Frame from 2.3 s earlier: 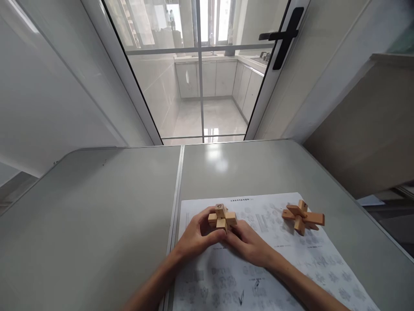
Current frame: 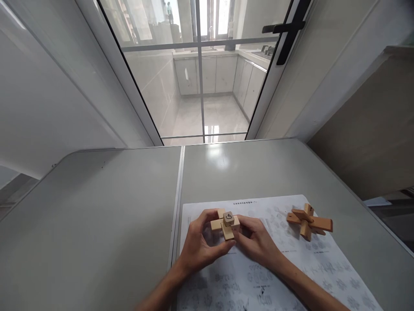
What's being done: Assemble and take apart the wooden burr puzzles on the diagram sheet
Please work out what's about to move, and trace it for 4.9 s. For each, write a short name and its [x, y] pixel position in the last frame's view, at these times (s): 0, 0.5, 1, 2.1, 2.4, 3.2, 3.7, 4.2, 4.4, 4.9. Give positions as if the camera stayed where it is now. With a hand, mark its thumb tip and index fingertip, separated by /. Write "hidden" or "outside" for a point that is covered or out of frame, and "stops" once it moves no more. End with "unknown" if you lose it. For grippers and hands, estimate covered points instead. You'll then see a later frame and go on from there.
light wooden notched bar: [227, 231] [227, 231] [227, 232] [236, 243] [238, 246] [225, 219] [223, 210] stops
light wooden notched bar with marked end: [228, 220] [227, 220] [228, 220] [227, 220] [229, 219] [244, 206] [236, 212] [224, 220] stops
light wooden notched bar with number: [224, 224] [224, 224] [224, 222] [226, 223] [227, 223] [241, 216] [234, 221] [231, 216] stops
left hand: [234, 242]/[226, 218] [232, 242]/[225, 219] [231, 243]/[226, 221] [238, 246]/[230, 223] [238, 250]/[231, 224] [222, 227]/[217, 210] [228, 237]/[221, 209] [226, 231]/[228, 226] stops
right hand: [227, 230]/[231, 238] [227, 231]/[227, 235] [227, 231]/[228, 235] [231, 226]/[223, 225] [234, 225]/[228, 225] [249, 201]/[246, 216] [240, 209]/[239, 221] [229, 223]/[227, 228] stops

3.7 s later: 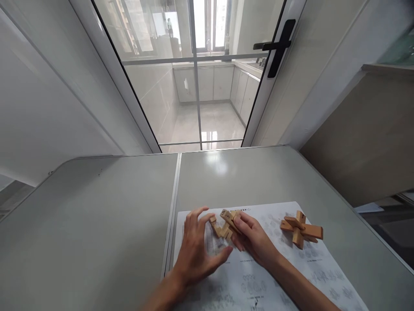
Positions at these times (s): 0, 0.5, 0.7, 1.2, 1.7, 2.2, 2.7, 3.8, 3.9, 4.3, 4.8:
light wooden notched bar with marked end: [230, 220] [219, 229] [219, 228] [219, 228] [219, 227] [221, 227] [224, 236] [232, 254] [232, 253] [227, 240] [220, 231]
light wooden notched bar with number: [228, 230] [226, 225] [226, 225] [227, 226] [227, 224] [229, 225] [233, 232] [239, 250] [239, 248] [234, 236] [228, 230]
left hand: [224, 246]/[216, 218] [221, 240]/[222, 235] [221, 239]/[222, 235] [222, 239]/[222, 237] [221, 238]/[221, 239] [222, 239]/[222, 244] [224, 242]/[227, 238] [232, 257]/[233, 253] [231, 257]/[232, 253] [225, 250]/[221, 253] [223, 239]/[215, 250]
right hand: [234, 217]/[234, 230] [223, 232]/[222, 237] [222, 232]/[220, 236] [222, 233]/[221, 236] [223, 231]/[221, 234] [226, 231]/[221, 230] [234, 241]/[215, 232] [248, 261]/[215, 252] [248, 257]/[214, 250] [239, 246]/[221, 246] [222, 240]/[218, 220]

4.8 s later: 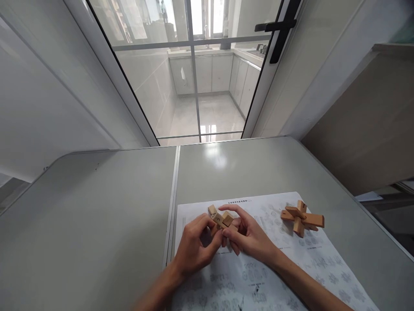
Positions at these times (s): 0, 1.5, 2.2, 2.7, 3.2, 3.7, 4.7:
light wooden notched bar: [213, 213] [213, 213] [213, 213] [213, 213] [218, 225] [211, 224] [179, 210]
light wooden notched bar with marked end: [220, 222] [217, 213] [202, 212] [206, 220] [210, 225] [206, 230] [176, 214]
light wooden notched bar with number: [228, 220] [225, 213] [227, 212] [225, 211] [222, 216] [216, 221] [183, 204]
left hand: [222, 230]/[215, 241] [219, 222]/[210, 231] [205, 214]/[194, 228] [208, 224]/[199, 233] [216, 239]/[213, 220] [216, 226]/[216, 210] [212, 222]/[211, 214]
right hand: [222, 230]/[218, 212] [231, 215]/[231, 228] [239, 208]/[239, 220] [230, 217]/[231, 216] [227, 223]/[226, 223] [229, 222]/[224, 214] [285, 187]/[259, 190]

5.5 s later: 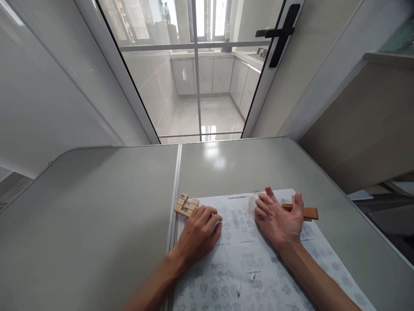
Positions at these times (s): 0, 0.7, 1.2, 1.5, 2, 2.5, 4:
brown wooden notched plate marked 3: [300, 212] [273, 197] [232, 211] [224, 221] [224, 218] [223, 216] [224, 213]
brown wooden slotted plate marked 2: [294, 207] [273, 197] [232, 212] [222, 225] [216, 224] [219, 223] [218, 217]
brown wooden notched plate: [289, 207] [273, 197] [231, 209] [224, 227] [222, 229] [214, 216] [211, 212]
left hand: [218, 223]/[221, 226] [220, 228]/[224, 233] [217, 227]/[211, 209] [228, 246]/[212, 201] [229, 246]/[219, 205] [228, 237]/[219, 205] [211, 213]/[218, 213]
right hand: [296, 191]/[273, 190] [252, 194]/[252, 209] [220, 217]/[224, 230] [216, 234]/[213, 240] [220, 232]/[218, 235] [228, 215]/[223, 209] [216, 244]/[218, 197]

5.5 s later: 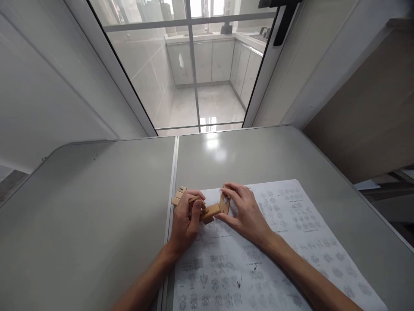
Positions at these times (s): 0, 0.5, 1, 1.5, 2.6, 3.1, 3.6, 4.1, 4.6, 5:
brown wooden notched plate marked 3: [224, 203] [224, 198] [224, 198] [224, 198] [224, 198] [224, 198] [224, 198] [221, 212] [222, 228] [221, 235]
brown wooden slotted plate marked 2: [212, 212] [216, 211] [217, 210] [217, 210] [219, 200] [238, 205] [235, 212] [234, 218] [234, 231] [233, 238]
brown wooden notched plate: [199, 206] [203, 207] [205, 208] [204, 209] [202, 219] [212, 216] [217, 218] [216, 211] [215, 217] hidden
left hand: [198, 200]/[203, 209] [201, 205]/[206, 212] [206, 208]/[210, 213] [204, 209]/[208, 212] [199, 208]/[203, 216] [218, 213]/[219, 210] [219, 221]/[222, 209] [216, 215]/[220, 203] [218, 216]/[225, 203] [238, 248]/[233, 206]
right hand: [217, 212]/[219, 191] [219, 218]/[214, 205] [220, 215]/[217, 208] [220, 215]/[217, 208] [232, 197]/[226, 194] [241, 186]/[235, 193] [232, 194]/[228, 185] [228, 203]/[218, 198] [227, 209]/[221, 209] [232, 198]/[228, 200]

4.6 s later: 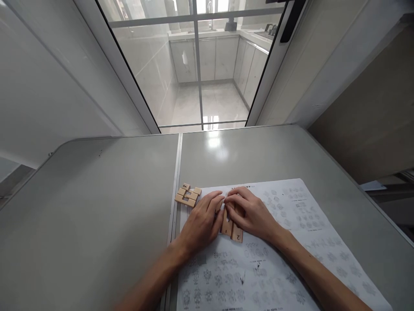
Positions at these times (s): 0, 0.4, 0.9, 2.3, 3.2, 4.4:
brown wooden notched plate marked 3: [227, 223] [225, 230] hidden [192, 211] stops
brown wooden slotted plate marked 2: [237, 227] [236, 234] [232, 244] [195, 236] stops
brown wooden notched plate: [218, 213] hidden hidden [195, 223] stops
left hand: [221, 212]/[228, 200] [240, 244]/[237, 203] [232, 253]/[244, 232] [247, 258]/[249, 269] [241, 252]/[243, 268] [241, 250]/[244, 262]
right hand: [230, 205]/[224, 205] [235, 194]/[231, 197] [236, 192]/[233, 196] [233, 196]/[230, 198] stops

